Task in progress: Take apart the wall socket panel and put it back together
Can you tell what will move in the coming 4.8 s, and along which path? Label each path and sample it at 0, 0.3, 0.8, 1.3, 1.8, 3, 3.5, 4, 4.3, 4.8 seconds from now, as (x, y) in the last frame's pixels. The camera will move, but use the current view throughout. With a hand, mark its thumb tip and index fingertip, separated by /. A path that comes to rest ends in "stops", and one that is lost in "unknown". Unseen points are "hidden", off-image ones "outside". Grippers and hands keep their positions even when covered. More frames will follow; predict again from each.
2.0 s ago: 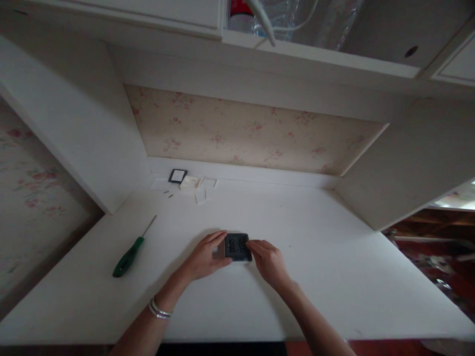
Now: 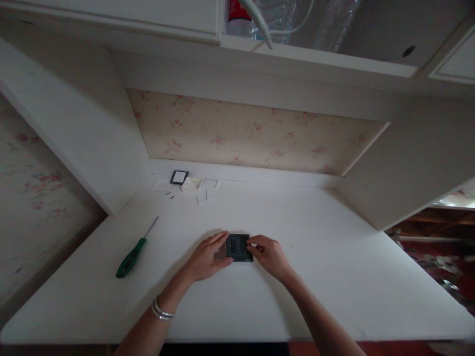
right hand: (250, 247)/(246, 244) (252, 246)/(247, 244) (251, 246)/(246, 247) (250, 246)/(247, 246) (250, 247)/(246, 246) (249, 243)/(246, 241) (258, 233)/(253, 232) (142, 281)/(126, 268) (126, 269)/(116, 266) (126, 270)/(121, 270)

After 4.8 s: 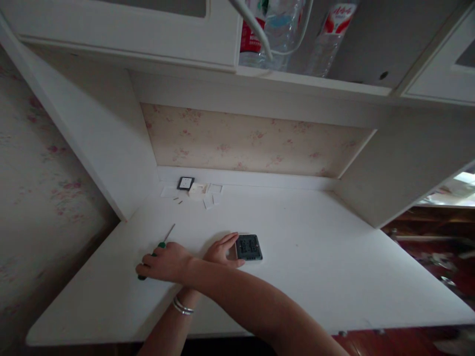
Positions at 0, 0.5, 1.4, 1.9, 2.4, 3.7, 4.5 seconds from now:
green-handled screwdriver: (157, 253) (256, 210) (258, 224) (258, 224) (256, 223) (240, 224) (246, 223)
right hand: (149, 269)/(144, 269) (251, 215)/(253, 201) (262, 222)/(264, 210) (261, 222)/(263, 211) (258, 224)/(259, 209) (239, 226)/(236, 213) (245, 227)/(241, 215)

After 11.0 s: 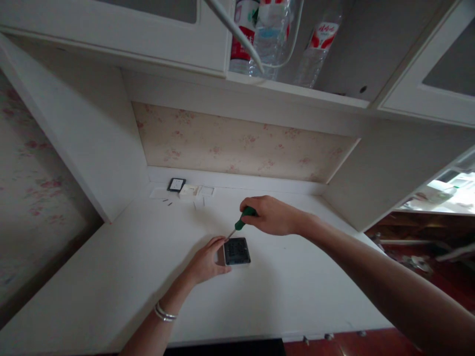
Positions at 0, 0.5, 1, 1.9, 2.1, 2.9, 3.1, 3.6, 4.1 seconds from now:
green-handled screwdriver: (242, 222) (265, 228) (263, 230) (250, 226) stops
right hand: (245, 219)/(243, 216) (268, 224)/(266, 224) (268, 227)/(264, 226) (252, 227)/(250, 218) (249, 228)/(248, 215) (247, 225)/(251, 213) (246, 227)/(248, 215) (247, 228)/(249, 214) (252, 228)/(253, 214)

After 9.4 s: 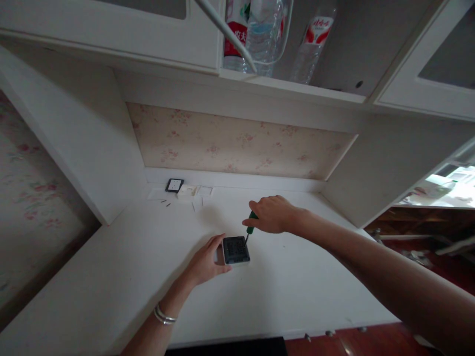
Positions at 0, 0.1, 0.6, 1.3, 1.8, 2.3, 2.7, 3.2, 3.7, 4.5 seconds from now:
green-handled screwdriver: (251, 224) (252, 224) (253, 224) (253, 223) (252, 225) (259, 214) (289, 236) (281, 250) stops
small white cover plate: (197, 205) (197, 205) (197, 205) (197, 205) (197, 205) (197, 205) (197, 205) (197, 205) (200, 210) (235, 241)
left hand: (229, 269)/(226, 235) (229, 269)/(226, 235) (229, 269)/(226, 235) (230, 270)/(227, 236) (229, 269)/(226, 236) (229, 269)/(227, 238) (229, 263)/(232, 243) (207, 217)/(206, 210) (205, 218)/(203, 214) (237, 248)/(239, 237)
right hand: (246, 223)/(254, 212) (249, 225)/(251, 213) (251, 225)/(250, 212) (250, 225)/(256, 212) (245, 223)/(260, 215) (259, 207)/(270, 209) (291, 238)/(290, 232) (282, 256)/(282, 247) (286, 254)/(286, 249) (291, 256)/(288, 251)

